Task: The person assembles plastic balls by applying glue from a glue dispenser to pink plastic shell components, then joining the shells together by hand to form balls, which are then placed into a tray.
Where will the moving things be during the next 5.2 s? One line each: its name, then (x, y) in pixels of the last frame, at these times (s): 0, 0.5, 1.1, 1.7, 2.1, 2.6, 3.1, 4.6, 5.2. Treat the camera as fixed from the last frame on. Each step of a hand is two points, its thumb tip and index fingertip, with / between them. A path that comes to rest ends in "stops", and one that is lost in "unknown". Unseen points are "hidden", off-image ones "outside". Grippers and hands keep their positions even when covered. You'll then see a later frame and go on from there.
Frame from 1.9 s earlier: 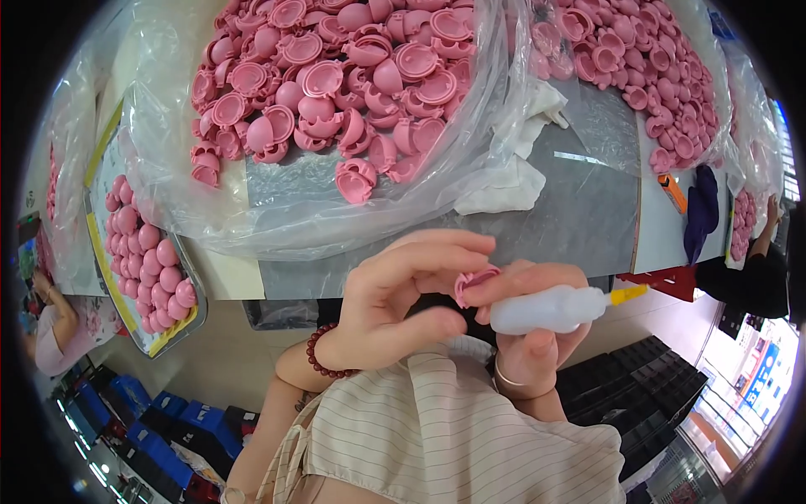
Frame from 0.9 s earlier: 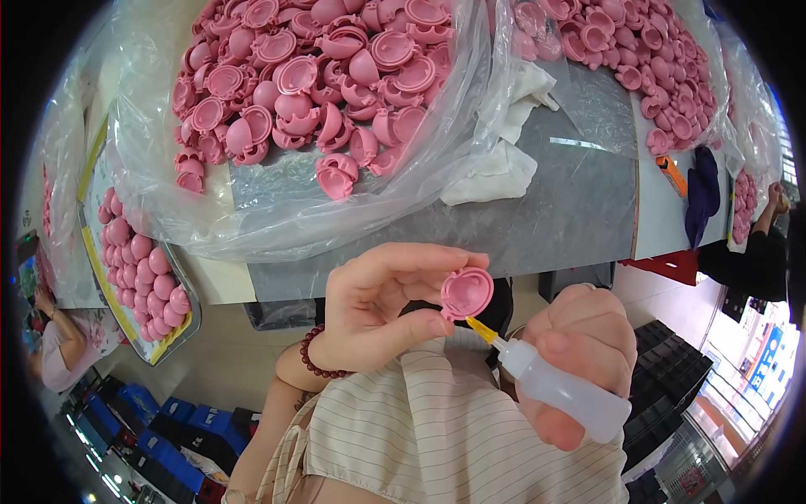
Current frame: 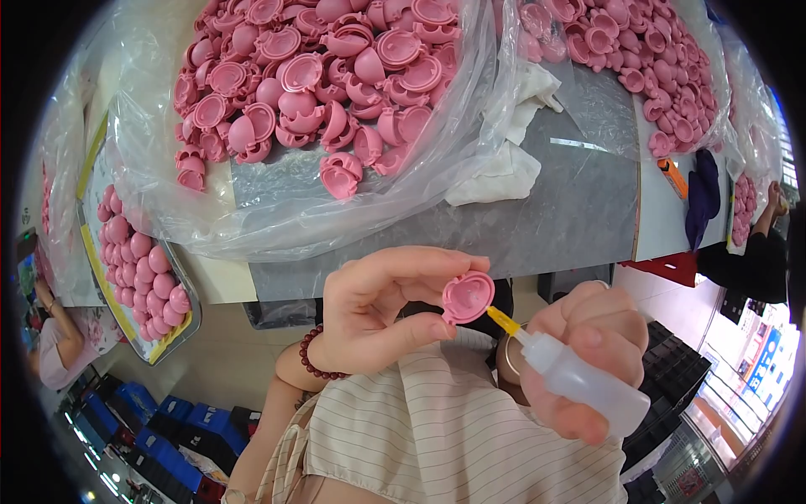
translucent glue bottle with yellow nozzle: (582, 382) (577, 374) (678, 310) (676, 207) stops
pink rimmed half shell: (467, 296) (465, 296) (454, 298) (422, 321) (435, 303) (437, 301) (445, 303) (462, 302) (467, 316)
small pink domed shell: hidden hidden hidden hidden hidden (585, 158) (586, 181) (480, 296) (478, 300)
left hand: (455, 345)/(454, 263) (452, 334)/(451, 268) (437, 319)/(446, 268) (393, 348)/(409, 273) (423, 347)/(419, 268) (425, 341)/(421, 264) (437, 343)/(434, 268) (462, 337)/(458, 270) (468, 337)/(465, 237)
right hand: (554, 458)/(581, 340) (579, 451)/(572, 314) (671, 362)/(694, 273) (694, 218)/(722, 237) (638, 145)/(647, 120) (597, 175)/(599, 152) (607, 193)/(618, 171) (473, 311)/(498, 288) (458, 324)/(480, 279)

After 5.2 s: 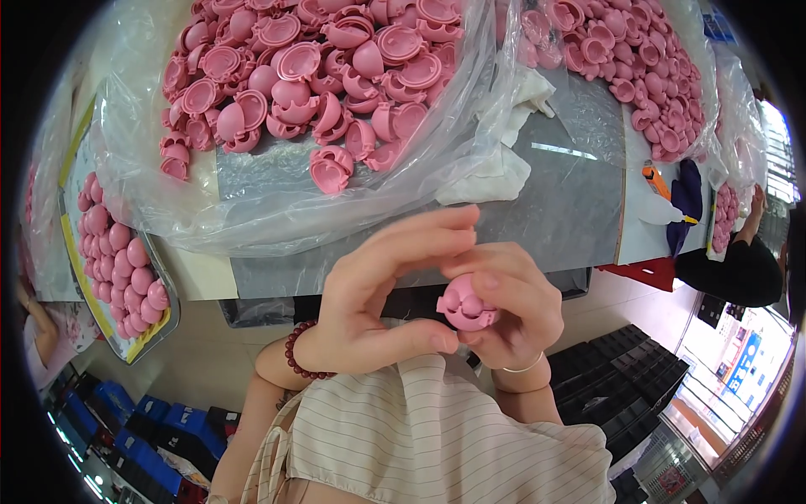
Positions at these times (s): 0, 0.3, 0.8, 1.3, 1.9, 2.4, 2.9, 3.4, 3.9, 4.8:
translucent glue bottle with yellow nozzle: (660, 212) (660, 212) (660, 212) (660, 212) (660, 212) (660, 212) (666, 220) (670, 240) (637, 257) (612, 272)
pink rimmed half shell: (458, 315) (447, 311) (445, 316) (459, 334) (467, 335) (425, 321) (198, 260) hidden hidden hidden
small pink domed shell: (470, 300) (458, 304) (455, 309) (466, 325) (463, 332) (425, 314) (197, 256) hidden hidden hidden
pink rimmed half shell: (331, 170) (331, 170) (331, 170) (331, 170) (331, 170) (331, 170) (331, 170) (331, 170) (325, 170) (420, 293)
left hand: (459, 337)/(459, 236) (454, 332)/(468, 268) (451, 325)/(466, 275) (459, 376)/(467, 288) (469, 369)/(469, 290) (449, 364)/(426, 288) (222, 254)/(180, 221) (142, 232)/(124, 206) (321, 177)/(324, 152) (412, 305)/(447, 262)
right hand: (448, 324)/(473, 279) (447, 330)/(453, 293) (449, 325)/(457, 299) (502, 359)/(473, 315) (506, 380)/(483, 269) (683, 255)/(693, 256) (665, 210)/(660, 210) (682, 246)/(679, 224) (650, 276)/(639, 225) (618, 292)/(620, 223)

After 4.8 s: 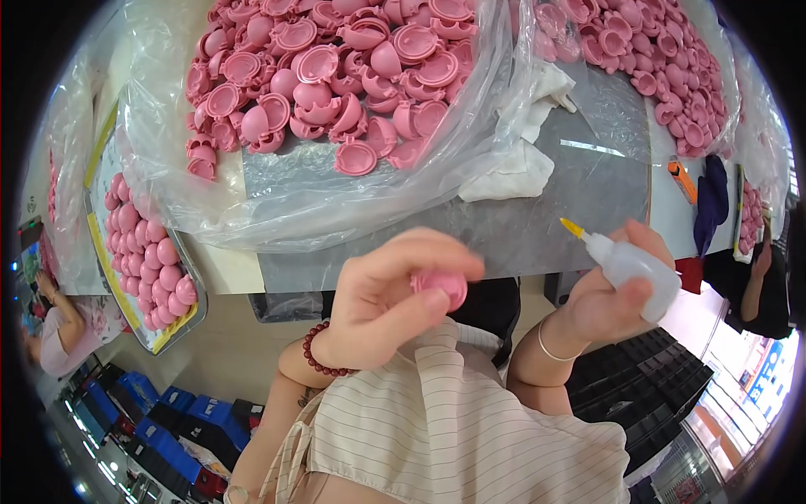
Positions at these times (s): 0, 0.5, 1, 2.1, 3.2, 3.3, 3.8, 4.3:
translucent glue bottle with yellow nozzle: (633, 271) (584, 376) (585, 374) (582, 358) (693, 222) (692, 220) (686, 208) (686, 208)
pink rimmed half shell: (440, 290) (471, 285) (472, 287) (467, 287) (433, 310) (443, 287) (443, 278) (457, 282)
small pink domed shell: hidden hidden hidden hidden hidden hidden (595, 80) (577, 197)
left hand: (433, 301)/(468, 259) (448, 320)/(465, 247) (450, 319)/(464, 248) (460, 316)/(461, 261) (391, 345)/(416, 272) (419, 337)/(431, 254) (442, 333)/(425, 245) (446, 328)/(447, 242)
right hand: (640, 292)/(643, 220) (569, 454)/(566, 332) (566, 443)/(567, 330) (564, 434)/(572, 313) (699, 210)/(732, 222) (652, 164)/(683, 134) (621, 119)/(604, 80) (589, 218)/(599, 182)

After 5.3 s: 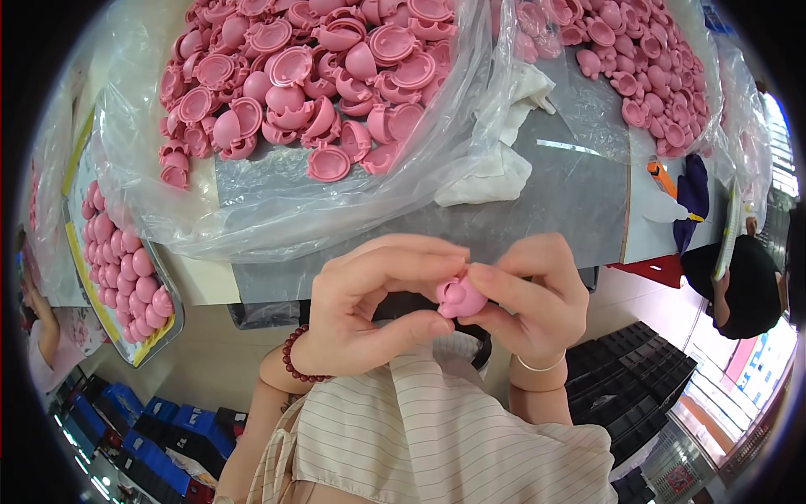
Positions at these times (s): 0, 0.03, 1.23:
translucent glue bottle with yellow nozzle: (662, 210) (662, 210) (628, 223)
pink rimmed half shell: (450, 299) (448, 298) (397, 294)
small pink domed shell: (467, 296) (466, 295) (404, 301)
left hand: (452, 341)/(451, 267) (454, 342)/(452, 262) (389, 341)/(402, 260)
right hand: (460, 312)/(478, 276) (459, 312)/(478, 277) (622, 212)/(626, 188)

